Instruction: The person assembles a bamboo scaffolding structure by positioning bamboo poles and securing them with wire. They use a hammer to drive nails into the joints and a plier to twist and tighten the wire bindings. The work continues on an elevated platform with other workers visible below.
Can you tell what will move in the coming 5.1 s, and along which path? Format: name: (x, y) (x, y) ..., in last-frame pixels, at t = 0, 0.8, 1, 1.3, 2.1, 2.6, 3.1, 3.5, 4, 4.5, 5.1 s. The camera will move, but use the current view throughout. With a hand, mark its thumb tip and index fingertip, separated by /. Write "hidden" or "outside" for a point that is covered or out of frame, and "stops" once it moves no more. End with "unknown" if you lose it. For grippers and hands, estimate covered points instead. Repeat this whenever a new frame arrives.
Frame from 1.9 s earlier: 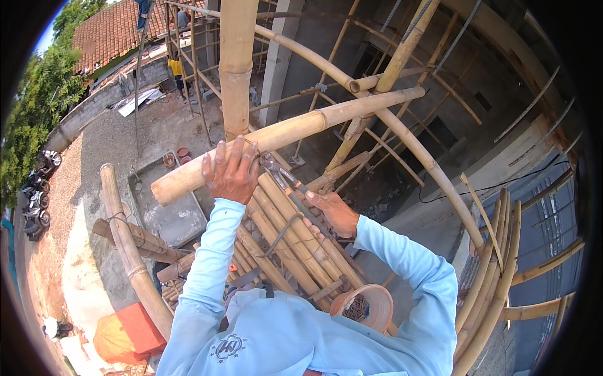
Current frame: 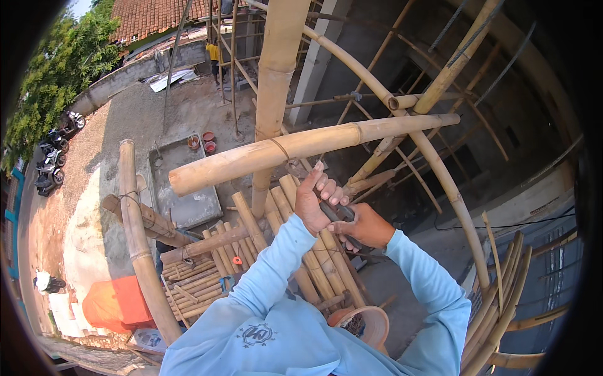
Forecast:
metal pliers with dark handles: (318, 193) (315, 192) (320, 197) (328, 199) (317, 204) (310, 207) (321, 242) (324, 248) (321, 257) (338, 279) (323, 281)
left hand: (314, 165)/(315, 187) (316, 165)/(319, 187) (320, 164)/(325, 182) (315, 166)/(326, 183) (309, 163)/(314, 185) (300, 184)/(309, 177) (318, 219)/(308, 212) (288, 157)/(256, 129) (296, 163)/(282, 130) (329, 136)/(336, 119) (331, 141)/(336, 117)
right hand: (331, 229)/(337, 228) (332, 229)/(336, 225) (338, 226)/(349, 213) (331, 223)/(333, 230) (322, 233)/(324, 226) (332, 223)/(307, 238) (315, 256)/(306, 256) (319, 263)/(315, 266) (314, 273)/(312, 270) (328, 287)/(323, 293) (317, 287)/(315, 290)

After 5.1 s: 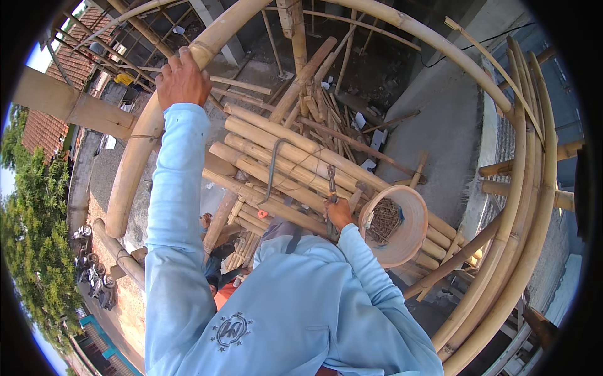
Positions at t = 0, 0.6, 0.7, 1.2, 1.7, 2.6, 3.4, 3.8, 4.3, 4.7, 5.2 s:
wooden-handled hammer: (355, 198) (355, 198) (355, 198) (355, 198) (355, 198) (353, 207) (434, 253) (418, 251) (424, 251) hidden hidden
orange plastic bucket of nails: (393, 224) (393, 224) (393, 224) (393, 224) (393, 224) (393, 224) (393, 224) (393, 224) (393, 224) (406, 230) (417, 229)
left hand: (204, 72)/(187, 51) (258, 233)/(257, 229) (254, 226)/(255, 223) (272, 179)/(273, 177) (316, 174)/(316, 172) (196, 36)/(185, 25) (203, 45)/(193, 25) (192, 48)/(184, 24) (204, 51)/(197, 36) (204, 49)/(200, 33) (201, 47)/(194, 30)
right hand: (326, 202)/(327, 205) (326, 197)/(340, 191) (327, 197)/(338, 189) (319, 194)/(325, 187) (349, 240)/(360, 236) (333, 225)/(351, 226) (419, 264)/(426, 270) (407, 262)/(413, 269) (415, 271)/(411, 269) (457, 234)/(455, 241) (423, 217)/(433, 220)

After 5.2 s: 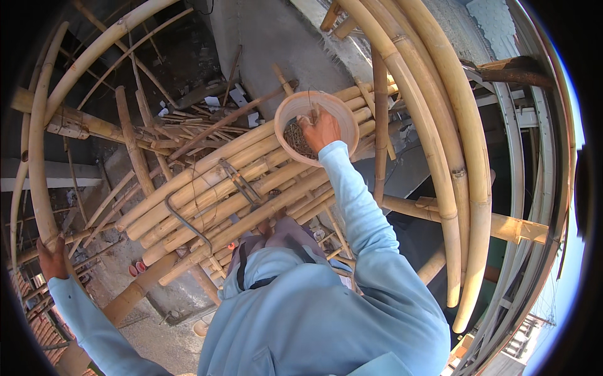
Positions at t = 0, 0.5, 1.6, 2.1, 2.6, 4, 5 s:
left hand: (56, 237)/(42, 233) (55, 238)/(40, 236) (51, 252)/(34, 252) (51, 256)/(34, 257) (51, 256)/(34, 256) (116, 208)/(111, 202) (240, 165)/(246, 167)
right hand: (306, 116)/(317, 107) (332, 139)/(338, 132) (314, 147)/(313, 146) (309, 148)/(313, 147) (311, 137)/(309, 141) (324, 133)/(323, 130) (414, 78)/(423, 71)

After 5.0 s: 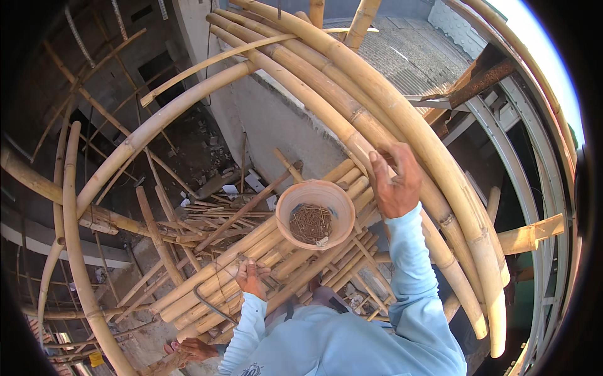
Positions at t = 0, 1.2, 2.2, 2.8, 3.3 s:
left hand: (250, 260)/(256, 261) (292, 282)/(293, 279) (285, 240)/(285, 241) (258, 236)/(257, 237) (280, 224)/(282, 224)
right hand: (368, 161)/(375, 150) (271, 250)/(269, 237) (392, 242)/(401, 233) (363, 238)/(372, 231) (352, 223)/(361, 214)

